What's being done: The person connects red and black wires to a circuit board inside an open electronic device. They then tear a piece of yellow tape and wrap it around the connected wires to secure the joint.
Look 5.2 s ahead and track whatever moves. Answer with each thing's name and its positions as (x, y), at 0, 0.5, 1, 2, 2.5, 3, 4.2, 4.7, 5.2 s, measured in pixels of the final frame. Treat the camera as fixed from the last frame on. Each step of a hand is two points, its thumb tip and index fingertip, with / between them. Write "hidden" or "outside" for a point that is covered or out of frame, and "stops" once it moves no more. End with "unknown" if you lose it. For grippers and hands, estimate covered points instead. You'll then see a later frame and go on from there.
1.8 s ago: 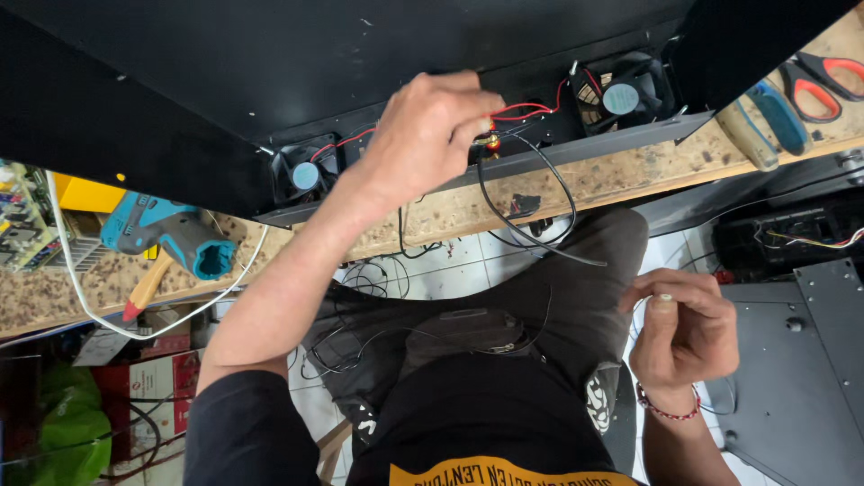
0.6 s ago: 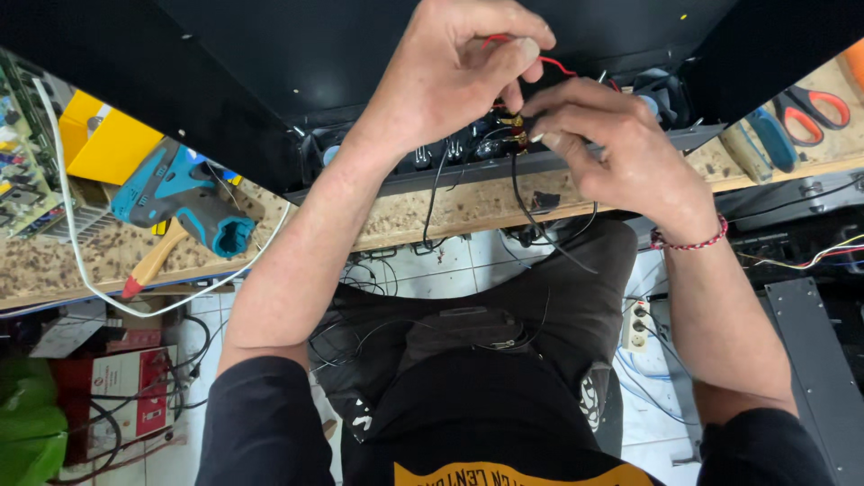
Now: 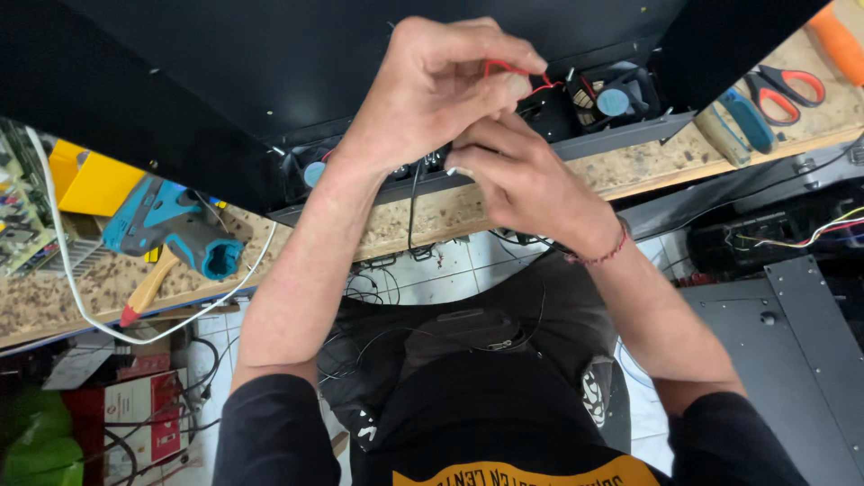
red wire: (510, 68) (490, 83) (560, 39) (549, 63) (557, 50) (546, 52) (549, 71) (547, 85) (548, 81)
thin black wire: hidden (747, 40) hidden hidden hidden hidden (538, 170) stops
left hand: (530, 81)/(542, 74) (517, 84)/(542, 63) (569, 37)/(583, 18) (512, 91)/(526, 81) (537, 80)/(555, 51) (542, 57)/(554, 64) (547, 79)/(551, 64) (543, 97)/(550, 71) (545, 90)/(550, 63)
right hand: (474, 154)/(458, 169) (681, 82)/(668, 83) (613, 50)/(595, 53) outside/(614, 40) unknown

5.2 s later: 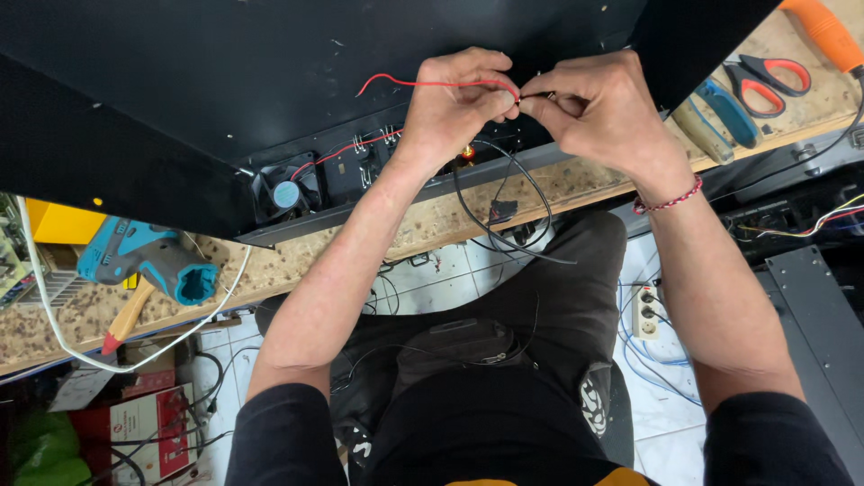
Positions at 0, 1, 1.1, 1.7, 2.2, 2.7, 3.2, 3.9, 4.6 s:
red wire: (512, 90) (505, 101) (503, 99) (395, 153) (392, 146) (524, 99) (505, 112) (505, 97) (515, 87)
left hand: (511, 99)/(514, 71) (497, 127)/(505, 91) (473, 133)/(484, 105) (496, 107)/(506, 109) (506, 103)/(499, 112) (509, 103)/(517, 105) (501, 110)/(513, 117) (484, 99)/(507, 103) (490, 88)/(512, 92)
right hand: (518, 98)/(517, 101) (542, 96)/(528, 116) (543, 97)/(529, 116) (539, 97)/(536, 119) (526, 100)/(520, 99) (587, 127)/(571, 115) (665, 200)/(659, 189) (515, 110)/(512, 112) (513, 87)/(528, 97)

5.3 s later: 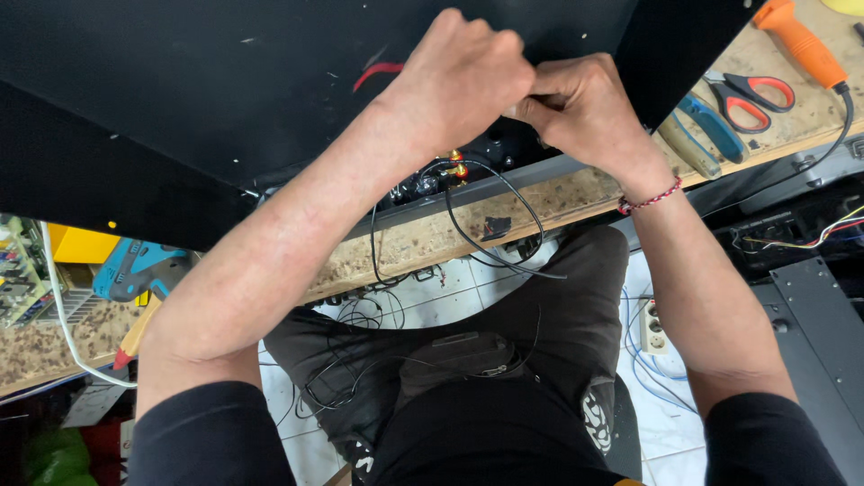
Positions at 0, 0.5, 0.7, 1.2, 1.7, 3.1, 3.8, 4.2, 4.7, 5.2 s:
red wire: (386, 68) (408, 29) (524, 48) (522, 57) (531, 56) (530, 64) (518, 78) (516, 73) (539, 71) (515, 83)
thin black wire: hidden hidden hidden hidden hidden (554, 68) (601, 79) (579, 83) (560, 48) (562, 54)
left hand: (489, 80)/(488, 96) (509, 61)/(532, 63) (468, 93)/(476, 78) (489, 108)/(518, 80) (490, 102)/(513, 100) (499, 109)/(514, 110) (497, 107)/(511, 113) (489, 107)/(504, 127) (506, 114)/(507, 99) (487, 121)/(501, 102)
right hand: (499, 104)/(523, 117) (512, 87)/(524, 108) (503, 84)/(510, 96) (498, 94)/(502, 99) (510, 85)/(513, 105) (509, 93)/(505, 101) (513, 94)/(505, 108) (512, 96)/(510, 104) (522, 107)/(522, 107) (509, 78)/(513, 71)

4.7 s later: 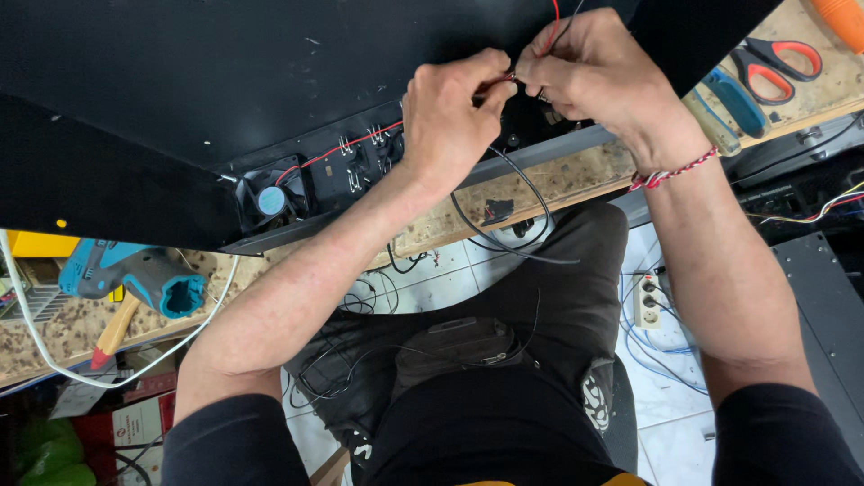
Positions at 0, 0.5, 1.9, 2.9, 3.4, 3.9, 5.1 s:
red wire: (551, 38) (524, 52) (477, 87) (462, 60) (505, 159) stops
thin black wire: (576, 11) (580, 17) (620, 203) (514, 199) stops
roll of yellow tape: hidden hidden hidden hidden outside (389, 408) (224, 478)
left hand: (512, 89)/(513, 71) (491, 97)/(507, 75) (513, 94)/(528, 82) (480, 81)/(484, 73) (482, 200)/(471, 166) (501, 289)/(500, 239) (387, 387)/(398, 308)
right hand: (531, 81)/(530, 81) (518, 47)/(522, 39) (590, 168)/(573, 171) unknown

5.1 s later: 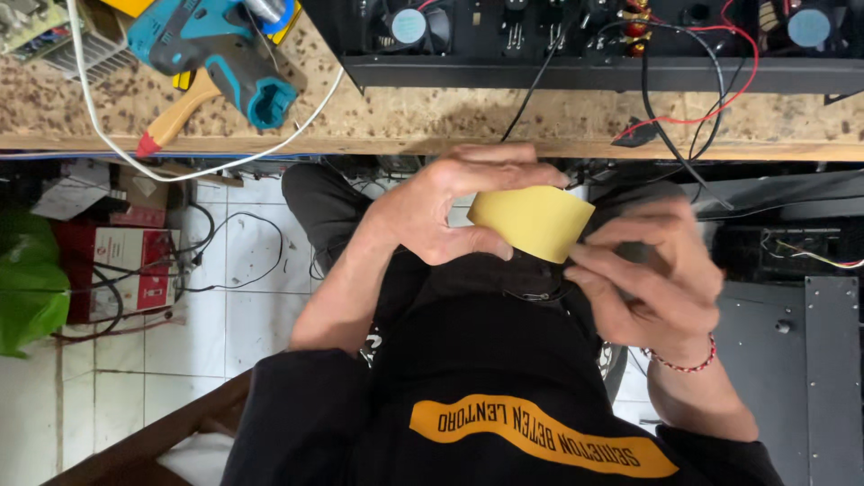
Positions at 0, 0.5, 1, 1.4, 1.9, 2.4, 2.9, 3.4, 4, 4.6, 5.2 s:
roll of yellow tape: (532, 221) (538, 198) (541, 196) (543, 195) (542, 198) (525, 213) (515, 223) (502, 243) (514, 237) (539, 199) (532, 197)
left hand: (512, 251)/(552, 173) (531, 229)/(575, 164) (536, 216)/(585, 173) (536, 218)/(588, 176) (541, 219)/(584, 184) (519, 217)/(579, 184) (520, 222)/(564, 215) (509, 221)/(563, 229) (538, 196)/(589, 190) (553, 242)/(530, 231) (547, 233)/(531, 221)
right hand: (573, 258)/(576, 249) (542, 244)/(554, 239) (548, 247)/(562, 228) (551, 245)/(559, 243) (547, 241)/(554, 243) (550, 231)/(539, 239) (551, 236)/(545, 238) (564, 249)/(563, 238) (560, 228)/(552, 227) (589, 176)/(593, 187) (594, 181)/(587, 198)

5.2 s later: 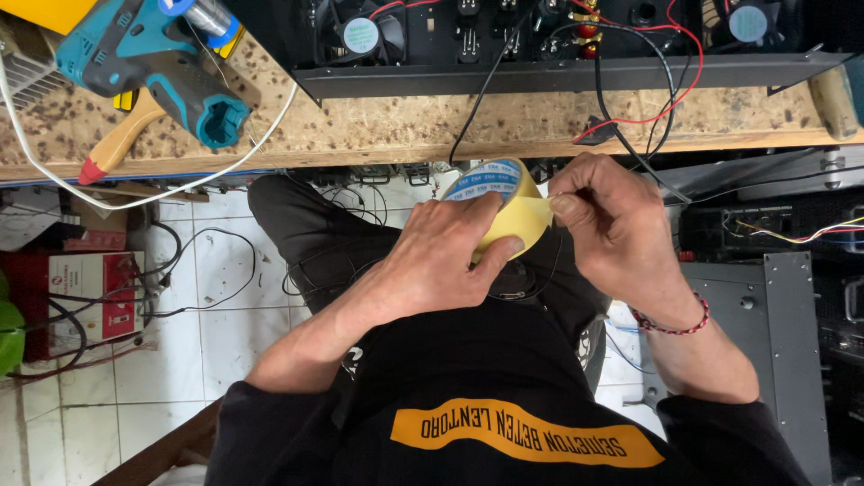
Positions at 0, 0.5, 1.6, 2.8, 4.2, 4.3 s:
roll of yellow tape: (497, 205) (471, 189) (489, 205) (490, 198) (424, 166) (379, 130)
piece of yellow tape: hidden hidden hidden hidden (657, 224) (638, 210)
left hand: (513, 241)/(497, 228) (506, 237)/(488, 229) (521, 209)/(536, 192) (515, 211)/(540, 221) (405, 157)/(419, 157) (361, 148)/(377, 149)
right hand: (555, 186)/(550, 203) (571, 181)/(559, 176) (549, 186)/(536, 189) (554, 181)/(545, 188) (705, 217)/(722, 214) (686, 194)/(704, 186)

